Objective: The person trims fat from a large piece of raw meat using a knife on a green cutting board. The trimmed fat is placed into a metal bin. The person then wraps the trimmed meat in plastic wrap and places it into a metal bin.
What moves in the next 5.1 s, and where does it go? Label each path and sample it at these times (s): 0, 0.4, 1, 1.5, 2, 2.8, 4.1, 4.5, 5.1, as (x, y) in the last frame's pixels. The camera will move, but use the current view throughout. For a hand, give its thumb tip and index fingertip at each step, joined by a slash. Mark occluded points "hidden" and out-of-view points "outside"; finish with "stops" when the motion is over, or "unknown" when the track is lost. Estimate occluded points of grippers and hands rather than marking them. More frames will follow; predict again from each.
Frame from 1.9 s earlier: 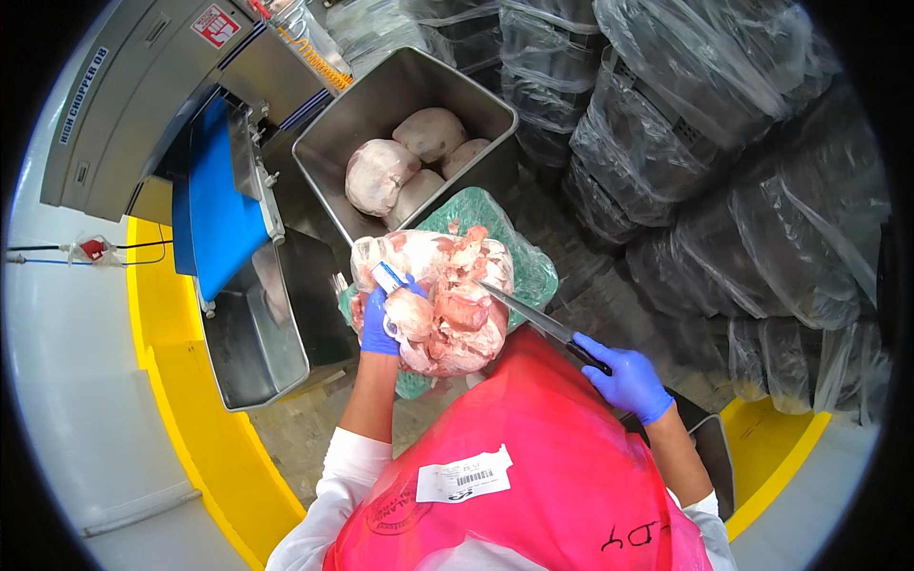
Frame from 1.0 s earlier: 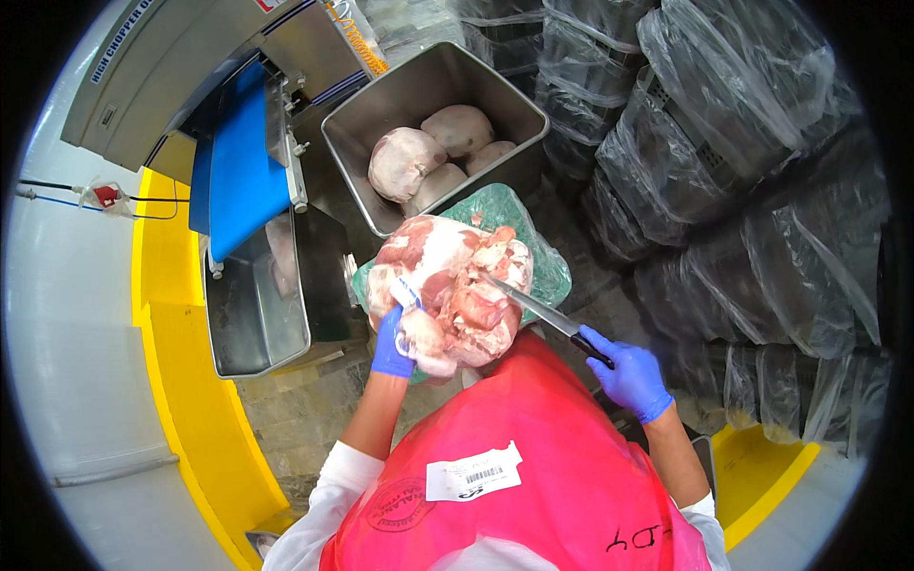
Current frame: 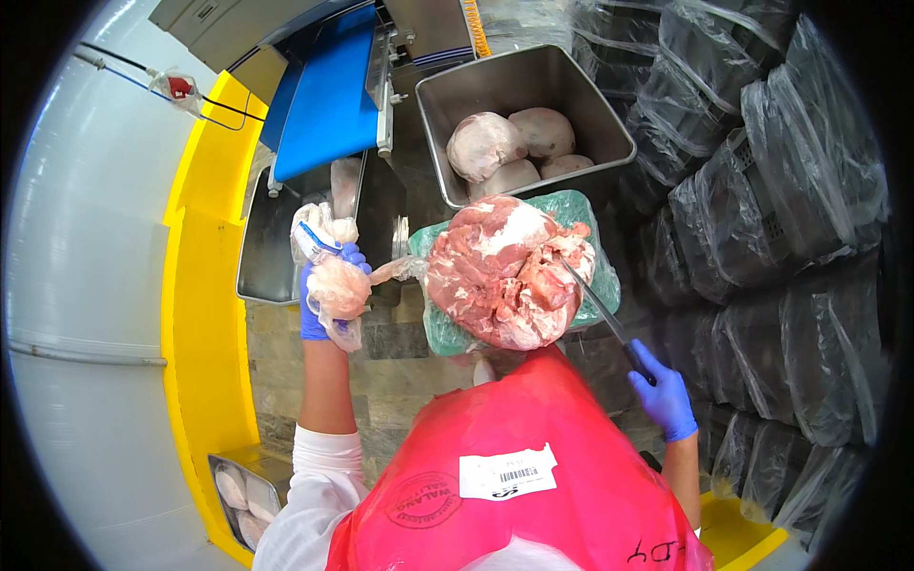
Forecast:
black-handled knife: (608, 318) (624, 317) (627, 280) (562, 223) hidden hidden hidden (561, 223) (561, 223)
clear plastic wrapper with label: (331, 268) (355, 327) (358, 354) (348, 401) (375, 460) (399, 525) hidden hidden hidden
left hand: (328, 251)/(336, 264) (342, 313)/(343, 328) (349, 338)/(349, 360) (346, 392)/(347, 409) (360, 451)/(370, 466) (382, 524)/(403, 528) outside (356, 433)/(352, 427) (496, 342)/(484, 326)
right hand: (633, 378)/(638, 342) (639, 378)/(649, 343) (625, 328)/(640, 305) (584, 303)/(585, 277) (629, 318)/(631, 307) (572, 368)/(573, 353) (532, 381)/(530, 364) (583, 356)/(583, 335) (565, 254)/(572, 219)

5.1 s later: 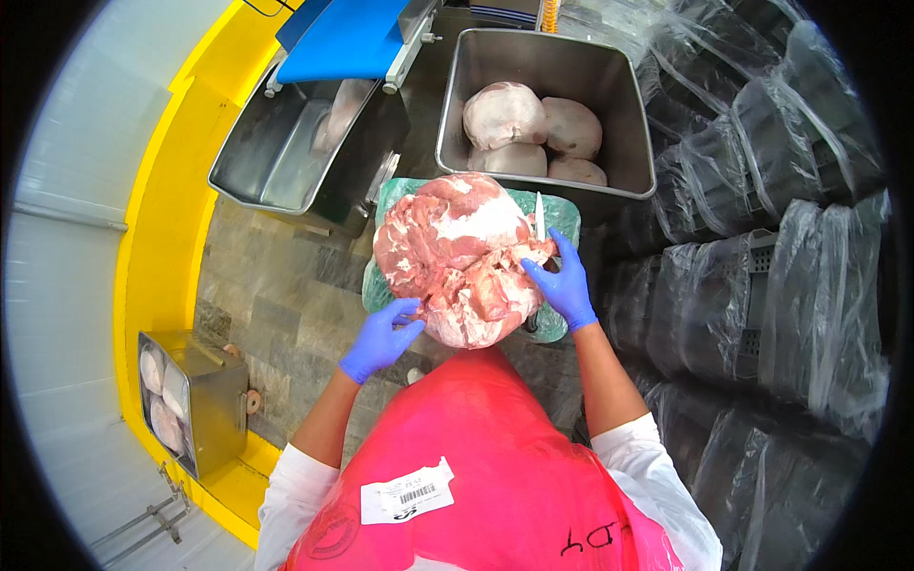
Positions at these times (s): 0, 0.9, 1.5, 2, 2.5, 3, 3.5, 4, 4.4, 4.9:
left hand: (422, 325)/(418, 303) (442, 259)/(442, 216) (478, 254)/(488, 218) (478, 254)/(488, 217) (484, 255)/(490, 218) (471, 239)/(484, 210) (432, 249)/(423, 205) (432, 247)/(428, 205) (424, 246)/(417, 202) (423, 245)/(406, 198)
right hand: (529, 265)/(553, 233) (534, 257)/(554, 244) (526, 272)/(533, 265) (513, 243)/(514, 243) (541, 241)/(537, 247) (488, 293)/(500, 271) (480, 297)/(496, 274) (498, 289)/(504, 267) (473, 298)/(499, 257) (463, 289)/(490, 247)

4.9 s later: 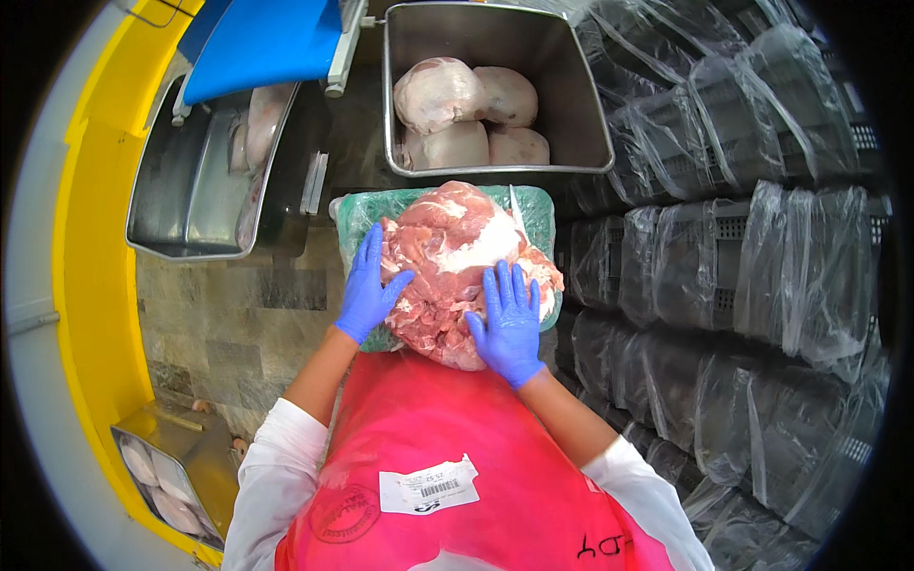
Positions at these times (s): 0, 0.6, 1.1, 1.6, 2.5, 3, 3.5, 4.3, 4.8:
black-handled knife: (518, 218) (518, 218) (518, 218) (518, 218) (518, 218) (526, 253) (524, 277) (537, 240) (537, 240)
large piece of raw meat: (463, 274) (454, 278) (453, 278) (495, 203) (435, 68) stops
left hand: (411, 274)/(379, 226) (356, 249)/(386, 246) (369, 248)/(391, 247) (353, 183)/(407, 175) (325, 485)/(307, 490) (318, 423)/(291, 408) (326, 490)/(329, 492) (357, 488)/(353, 486) (401, 493)/(404, 492)
right hand: (470, 315)/(492, 269) (555, 293)/(528, 283) (554, 289)/(528, 275) (634, 209)/(578, 189) (522, 317)/(533, 310) (518, 298)/(528, 289) (521, 316)/(532, 303) (485, 235)/(486, 217) (485, 225)/(489, 222)

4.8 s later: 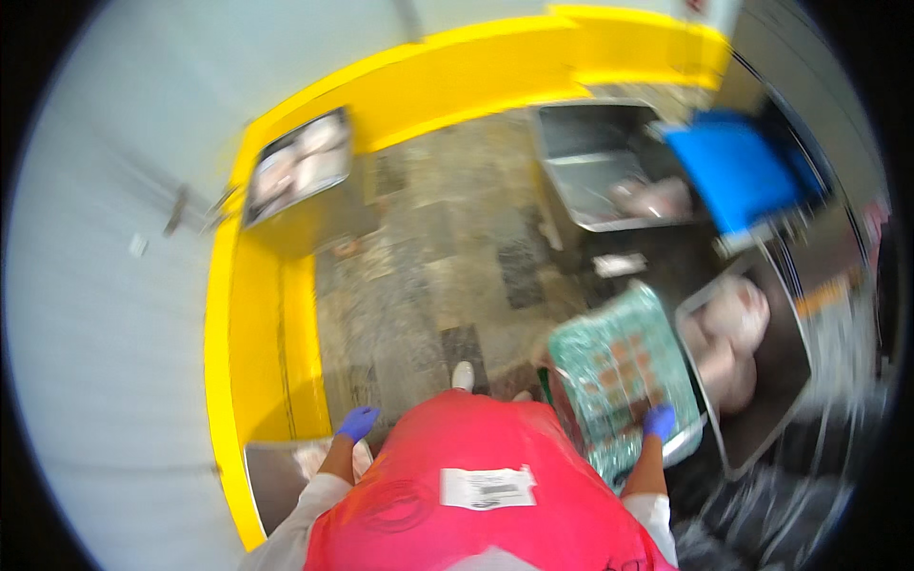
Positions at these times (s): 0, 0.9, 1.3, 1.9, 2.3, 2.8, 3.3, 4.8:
black-handled knife: (683, 435) (683, 435) (683, 435) (665, 456) (650, 490) (691, 484) (807, 321) (652, 479)
green crate covered in plastic: (621, 383) (621, 383) (621, 383) (622, 386) (620, 389) (631, 373) (659, 377) (626, 388)
left hand: (377, 410)/(373, 413) (428, 488)/(434, 498) (377, 431)/(373, 439) (541, 321)/(533, 306) (568, 328)/(558, 324) (562, 304)/(555, 311) (558, 355)/(564, 366) (559, 351)/(559, 313)
right hand: (653, 408)/(655, 410) (409, 333)/(405, 334) (597, 374)/(607, 371) (627, 473)/(632, 483) (624, 484)/(618, 479) (660, 480)/(662, 477) (772, 360)/(769, 363) (618, 482)/(618, 484)

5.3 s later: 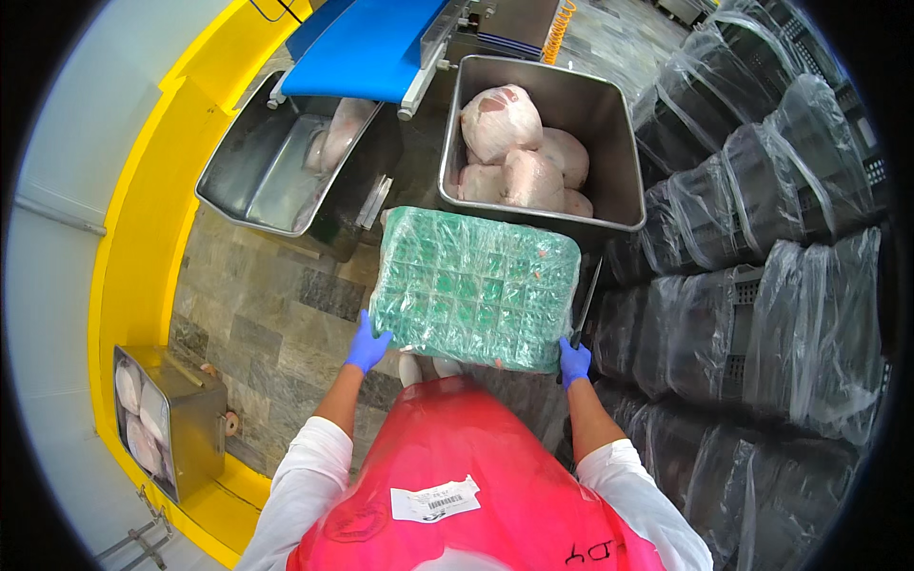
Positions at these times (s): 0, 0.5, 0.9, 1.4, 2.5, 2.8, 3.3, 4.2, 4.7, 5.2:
black-handled knife: (584, 311) (551, 296) (553, 294) (543, 291) (529, 311) hidden hidden hidden hidden hidden
green crate covered in plastic: (474, 290) (458, 280) stops
left hand: (391, 335)/(361, 310) (326, 416)/(308, 408) (331, 450)/(319, 451) (330, 450)/(316, 449) (364, 507)/(362, 512) (353, 502)/(355, 504) (350, 527)/(355, 527) (280, 514)/(292, 516) (200, 487)/(207, 485) (191, 457)/(198, 459)
right hand: (562, 340)/(565, 340) (538, 337)/(553, 332) (537, 338)/(548, 333) (536, 331)/(551, 328) (400, 338)/(396, 303) (372, 352)/(372, 321) (358, 365)/(371, 355) (234, 341)/(242, 339) (240, 357)/(249, 355) (202, 402)/(209, 393)

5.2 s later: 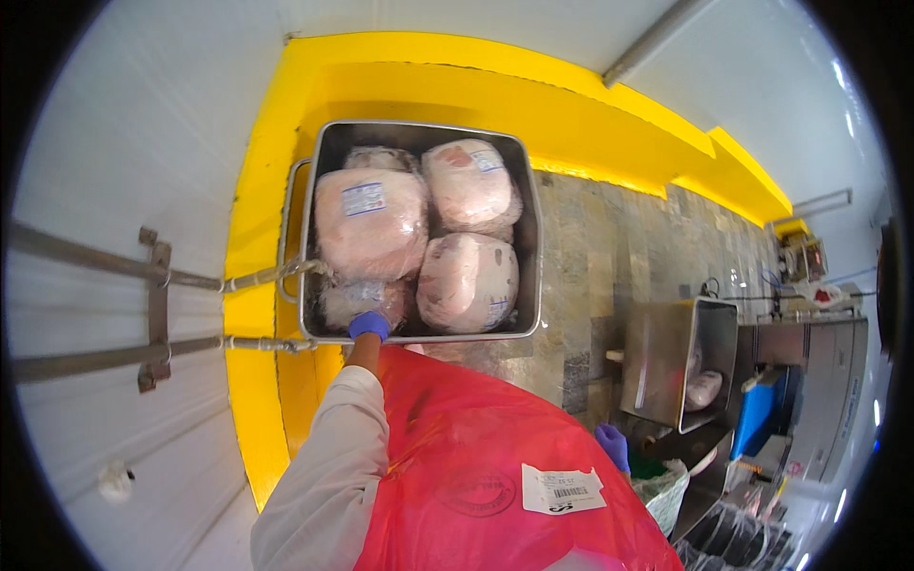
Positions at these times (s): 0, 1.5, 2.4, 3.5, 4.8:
left hand: (386, 315)/(379, 318) (407, 306)/(393, 308) (410, 277)/(417, 286) (470, 305)/(474, 293) (620, 368)/(602, 356)
right hand: (596, 430)/(598, 426) (588, 453)/(583, 455) (608, 455)/(605, 456) (581, 472)/(577, 475) (652, 407)/(655, 406)

